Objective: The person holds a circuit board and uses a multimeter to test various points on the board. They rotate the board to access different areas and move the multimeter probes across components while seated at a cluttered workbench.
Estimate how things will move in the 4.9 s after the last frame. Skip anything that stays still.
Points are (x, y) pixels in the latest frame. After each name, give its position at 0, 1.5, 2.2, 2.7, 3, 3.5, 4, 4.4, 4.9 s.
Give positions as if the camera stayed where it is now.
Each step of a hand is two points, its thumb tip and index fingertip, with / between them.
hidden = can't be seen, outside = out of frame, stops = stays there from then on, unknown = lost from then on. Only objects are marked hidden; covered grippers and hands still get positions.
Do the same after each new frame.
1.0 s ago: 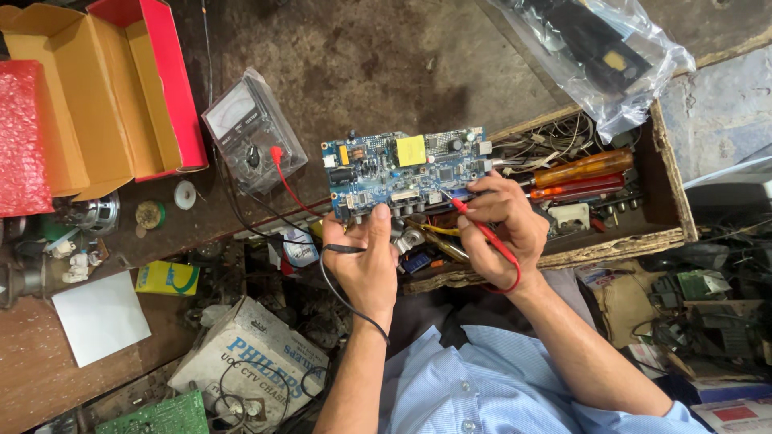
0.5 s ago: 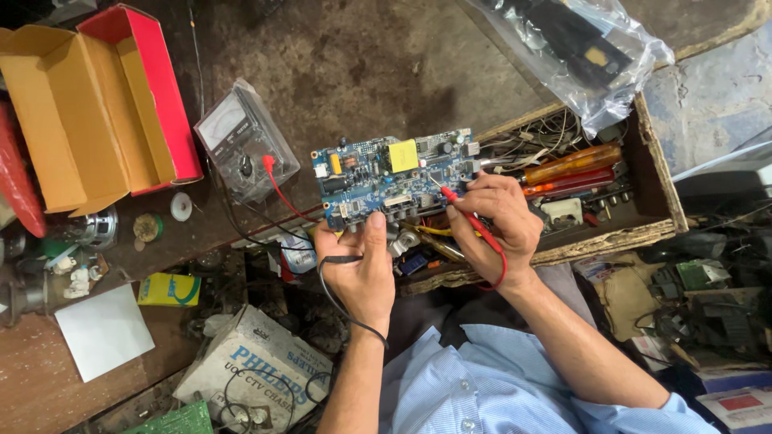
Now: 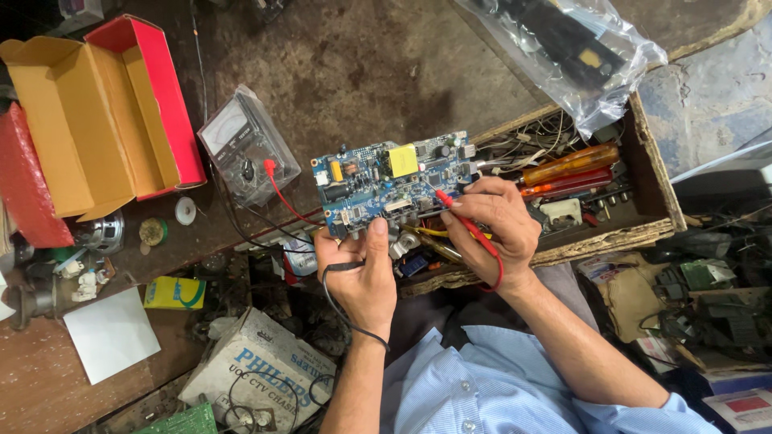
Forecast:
blue circuit board: (396, 181) (395, 180) (388, 189) (382, 202) (400, 216) (407, 210) (407, 236) stops
red multimeter probe: (460, 215) (451, 211) (515, 189) (487, 198) (499, 192) (499, 186) (500, 192) (510, 197) (516, 200)
black multimeter probe: (346, 265) (343, 249) (326, 234) (312, 250) (325, 266) (333, 271) (310, 281) (288, 269) (285, 269)
left hand: (378, 226)/(353, 218) (374, 205)/(355, 212) (353, 199)/(344, 207) (346, 208)/(323, 203) (364, 235)/(318, 202) (360, 242)/(328, 201) (339, 253)/(326, 243) (322, 238)/(332, 221) (318, 238)/(331, 228)
right hand: (445, 209)/(456, 204) (435, 202)/(439, 193) (492, 186)/(495, 168) (450, 231)/(464, 191) (484, 212)/(475, 188) (473, 196)/(473, 171) (477, 198)/(475, 189) (485, 191)/(476, 190) (493, 195)/(479, 189)

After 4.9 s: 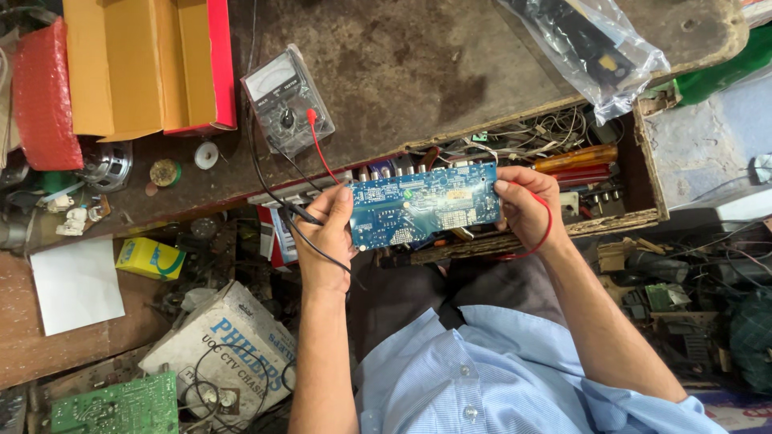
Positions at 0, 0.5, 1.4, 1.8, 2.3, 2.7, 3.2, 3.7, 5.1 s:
blue circuit board: (423, 205) (414, 201) (422, 196) (420, 190) (419, 191) (415, 192) (411, 193) (405, 122) (413, 107)
red multimeter probe: (522, 189) (517, 186) (519, 182) (519, 180) (517, 181) (517, 183) (515, 184) (485, 173) (496, 120)
black multimeter probe: (306, 216) (299, 221) (325, 232) (331, 227) (329, 228) (322, 224) (316, 225) (326, 168) (368, 126)
left hand: (344, 190)/(354, 186) (335, 192)/(348, 186) (347, 199)/(353, 168) (343, 195)/(346, 163) (343, 196)/(342, 165) (335, 196)/(345, 167) (330, 196)/(359, 206) (336, 140)/(361, 154) (404, 111)/(392, 108)
right hand: (502, 182)/(489, 176) (498, 184)/(487, 164) (498, 182)/(490, 157) (498, 180)/(490, 155) (497, 180)/(488, 156) (496, 182)/(490, 156) (496, 180)/(491, 156) (473, 168)/(469, 148) (474, 135)/(478, 111)

